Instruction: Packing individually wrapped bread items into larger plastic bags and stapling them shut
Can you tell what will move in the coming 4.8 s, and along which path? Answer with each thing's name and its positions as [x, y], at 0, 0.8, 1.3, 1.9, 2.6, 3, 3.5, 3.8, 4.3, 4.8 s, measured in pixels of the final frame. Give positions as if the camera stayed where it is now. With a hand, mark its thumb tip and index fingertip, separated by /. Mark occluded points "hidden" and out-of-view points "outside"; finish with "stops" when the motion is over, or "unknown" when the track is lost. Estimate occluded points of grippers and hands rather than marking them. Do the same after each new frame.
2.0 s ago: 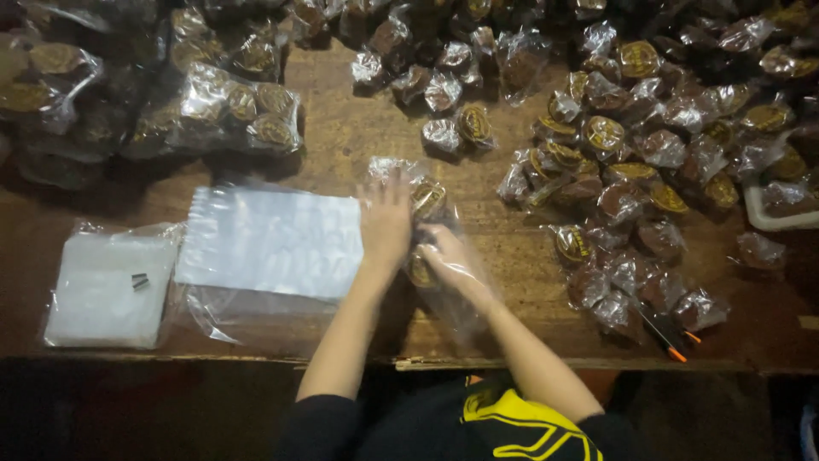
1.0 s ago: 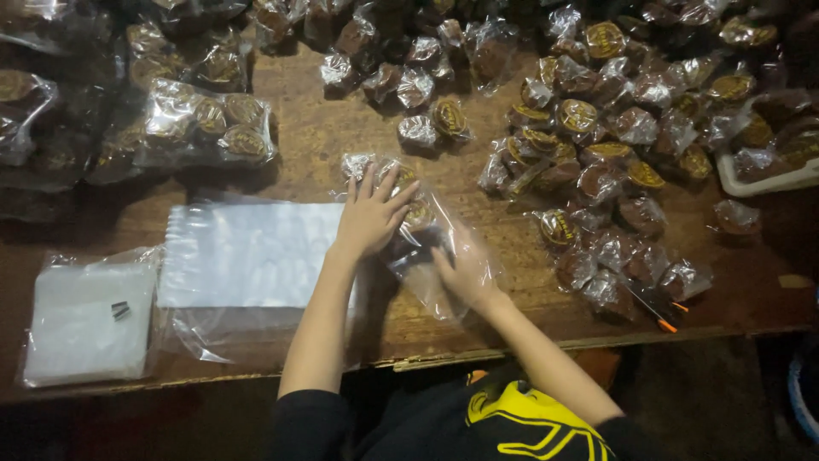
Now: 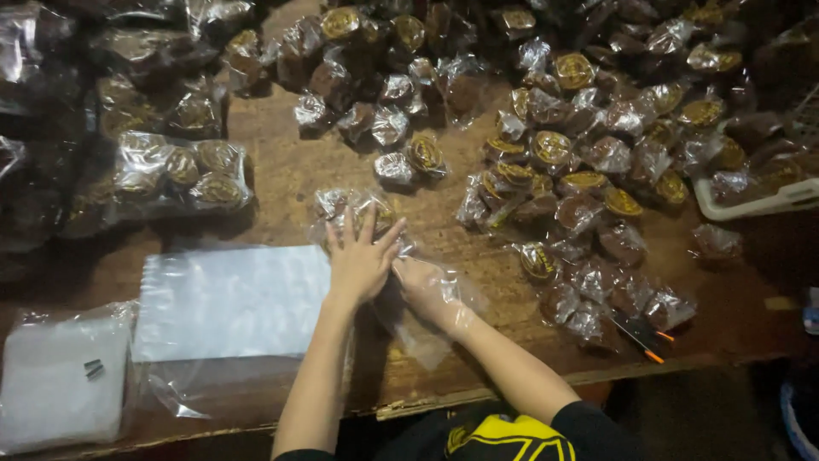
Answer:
clear plastic bag of breads: [390, 269] [387, 278] [404, 274] [397, 289] [373, 307] [371, 304] [375, 303] [374, 297] [370, 296] [376, 288]
wrapped bread with gold label: hidden [609, 191] [498, 338] [550, 220] [513, 354] [477, 348] [403, 315] [390, 311] [374, 306] hidden
left hand: [401, 248]/[405, 224] [464, 346]/[478, 326] [425, 347]/[433, 348] [429, 361]/[453, 354] [416, 343]/[433, 341] [434, 359]/[440, 333] [456, 393]/[465, 365] [459, 410]/[453, 366] [442, 356]/[398, 291] [444, 357]/[394, 288]
right hand: [402, 288]/[396, 272] [580, 211]/[603, 179] [503, 361]/[481, 324] [557, 224]/[567, 204] [525, 376]/[494, 349] [474, 313]/[461, 320] [397, 315]/[397, 304] [386, 311]/[395, 291] [399, 333]/[396, 324] [403, 293]/[402, 259]

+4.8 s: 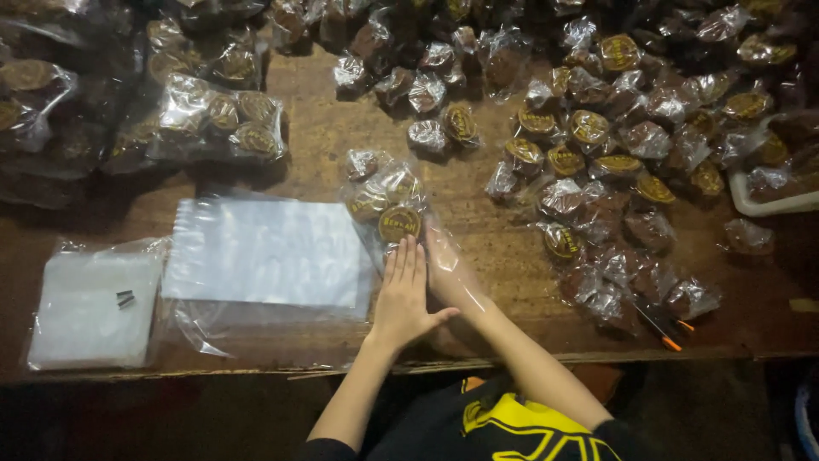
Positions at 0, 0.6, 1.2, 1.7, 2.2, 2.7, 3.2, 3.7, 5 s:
clear plastic bag of breads: [409, 237] [401, 236] [395, 243] [399, 236] [400, 239] [404, 236] [405, 222] [405, 222] [392, 250]
wrapped bread with gold label: hidden hidden [392, 272] [389, 256] [390, 254] [392, 252] hidden hidden [393, 272]
wrapped bread with gold label: [523, 154] [523, 154] [523, 154] [523, 154] [523, 154] [526, 149] [553, 240] [556, 299] [521, 284]
wrapped bread with gold label: [459, 124] [459, 124] [459, 124] [459, 124] [459, 124] [459, 124] [459, 124] [453, 116] [529, 243]
wrapped brown bread: [426, 136] [426, 136] [426, 136] [426, 136] [426, 136] [426, 136] [427, 136] [423, 102] [520, 270]
left hand: [464, 318]/[420, 248] [456, 301]/[409, 245] [393, 266]/[362, 238] [419, 275]/[405, 251] [436, 286]/[400, 250] [419, 258]/[402, 246] [432, 168]/[445, 142] [466, 120]/[467, 89] [446, 310]/[453, 298]
right hand: [426, 257]/[428, 223] [424, 259]/[427, 216] [412, 281]/[416, 268] [417, 299]/[418, 289] [410, 330]/[414, 320] [532, 157]/[535, 143] [552, 237]/[564, 217] [551, 301]/[553, 278] [524, 296]/[507, 284]

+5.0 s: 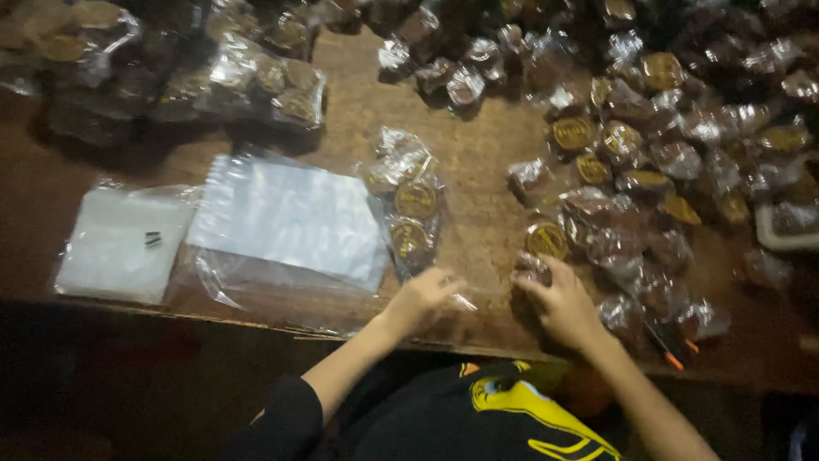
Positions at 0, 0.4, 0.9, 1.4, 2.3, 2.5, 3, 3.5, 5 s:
clear plastic bag of breads: [413, 224] [420, 228] [432, 229] [434, 224] [431, 218] [430, 217] [427, 215] [424, 208] [482, 253]
wrapped bread with gold label: [532, 279] [500, 341] [464, 256] [469, 250] hidden hidden [456, 208] [452, 210] hidden
wrapped brown bread: [532, 268] [490, 355] hidden hidden hidden hidden hidden hidden hidden
left hand: [456, 293]/[464, 282] [453, 287]/[462, 268] [476, 328]/[502, 312] [488, 287]/[463, 234] [498, 273]/[475, 208] [497, 277]/[476, 208] [434, 235]/[428, 193] [456, 278]/[430, 218] [470, 280]/[466, 230]
right hand: [533, 292]/[519, 278] [516, 319]/[475, 300] [455, 266]/[482, 240] [469, 283]/[485, 254] [468, 271]/[469, 264] [443, 249]/[447, 242] [445, 274]/[452, 269] [452, 254]/[457, 245] [611, 275]/[614, 244]

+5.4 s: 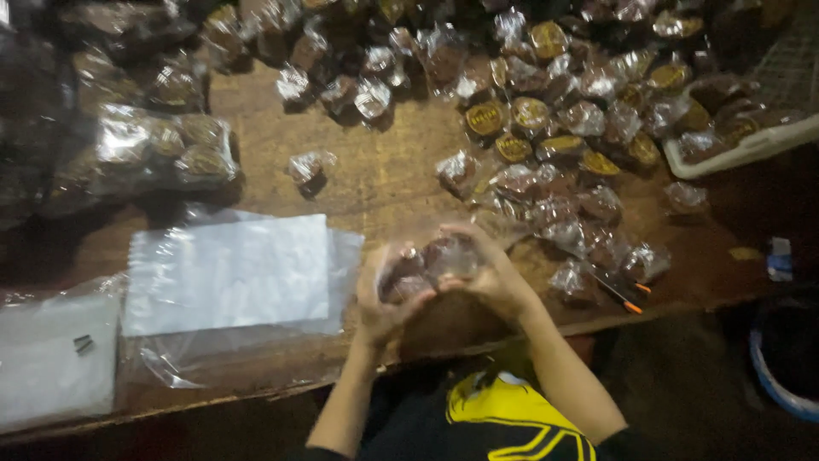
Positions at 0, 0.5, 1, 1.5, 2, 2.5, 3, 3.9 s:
clear plastic bag of breads: [429, 262] [417, 232] [388, 253] [408, 253] [409, 255] [414, 261] [423, 267] [437, 264]
left hand: [435, 289]/[405, 247] [406, 227]/[393, 205] [358, 202]/[335, 173] [405, 247]/[401, 245] [407, 261]/[404, 264] [405, 261]/[409, 244] [410, 261]/[409, 257] [413, 276]/[409, 278]
right hand: [435, 299]/[441, 231] [437, 203]/[448, 198] [396, 244]/[397, 241] [398, 256]/[402, 248] [413, 265]/[399, 230] [420, 271]/[413, 255] [434, 254]/[436, 237] [566, 264]/[580, 260]

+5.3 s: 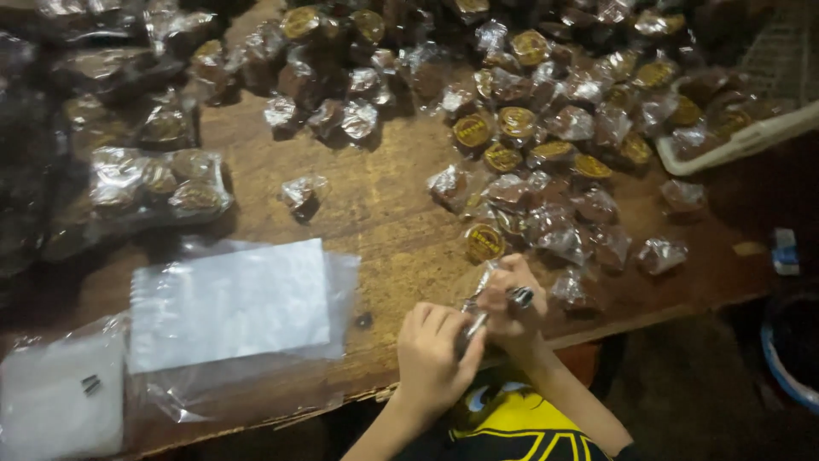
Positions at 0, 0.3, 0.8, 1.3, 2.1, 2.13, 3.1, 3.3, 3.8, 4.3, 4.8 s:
clear plastic bag of breads: [476, 307] [463, 304] [453, 316] [452, 314] hidden hidden hidden hidden hidden hidden hidden
black and orange stapler: [512, 300] [487, 327] [485, 336] [512, 324] [591, 327] [584, 324] hidden hidden [604, 290] stops
clear plastic bag: hidden hidden hidden hidden hidden hidden [337, 293] [319, 302] [324, 293] [334, 272] [354, 252]
left hand: [482, 328]/[469, 326] [457, 333]/[440, 347] [453, 341]/[445, 354] [463, 330]/[415, 311] [284, 253]/[244, 241] [321, 277]/[280, 262] [338, 336]/[331, 320] [327, 341]/[323, 342] [289, 288]/[299, 280] [369, 304]/[371, 294] [392, 285]/[393, 281]
right hand: [495, 286]/[490, 300] [469, 325]/[449, 322] [450, 328]/[451, 336] [542, 282]/[522, 304] [619, 303]/[603, 308] [613, 297]/[597, 302] [532, 318]/[521, 294] [582, 283]/[575, 251] [542, 215]/[537, 194] [566, 156]/[561, 155] [653, 189]/[651, 184]

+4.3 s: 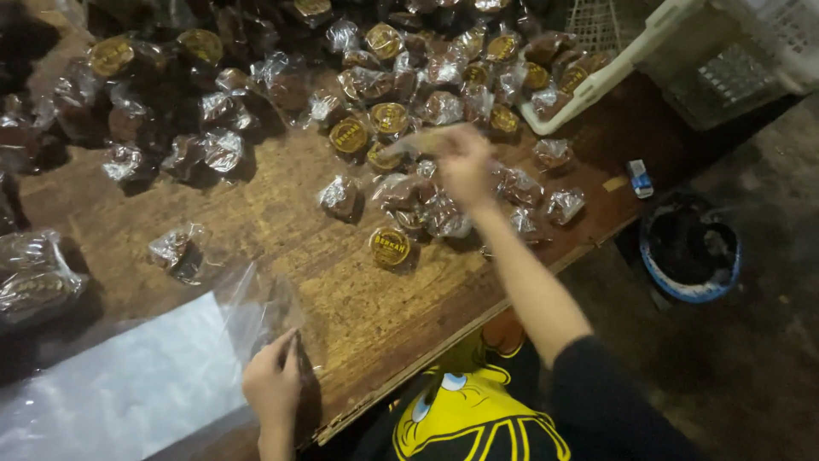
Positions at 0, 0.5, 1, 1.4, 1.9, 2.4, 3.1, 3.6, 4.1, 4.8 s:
clear plastic bag: [243, 320] [258, 293] [272, 284] [301, 292] [270, 305] [288, 307] [292, 306] [270, 309] [302, 324] [338, 286]
wrapped bread with gold label: hidden hidden [484, 125] [428, 198] [342, 310] [378, 262] [479, 117] [355, 285] [386, 348] [367, 284]
left hand: [293, 341]/[293, 330] [310, 315]/[310, 311] [323, 328]/[318, 304] [306, 327]/[304, 320] [310, 313]/[286, 285] [341, 339]/[343, 333] [340, 363]/[342, 326] [328, 354]/[324, 339] [351, 367]/[345, 347] [369, 340]/[370, 314]
right hand: [444, 143]/[438, 143] [529, 155]/[527, 150] [459, 130]/[464, 130] [412, 213]/[430, 195] [341, 322]/[334, 313] [379, 284]/[371, 270] [474, 135]/[487, 133] [352, 297]/[338, 281] [392, 342]/[348, 341] [368, 266]/[345, 280]

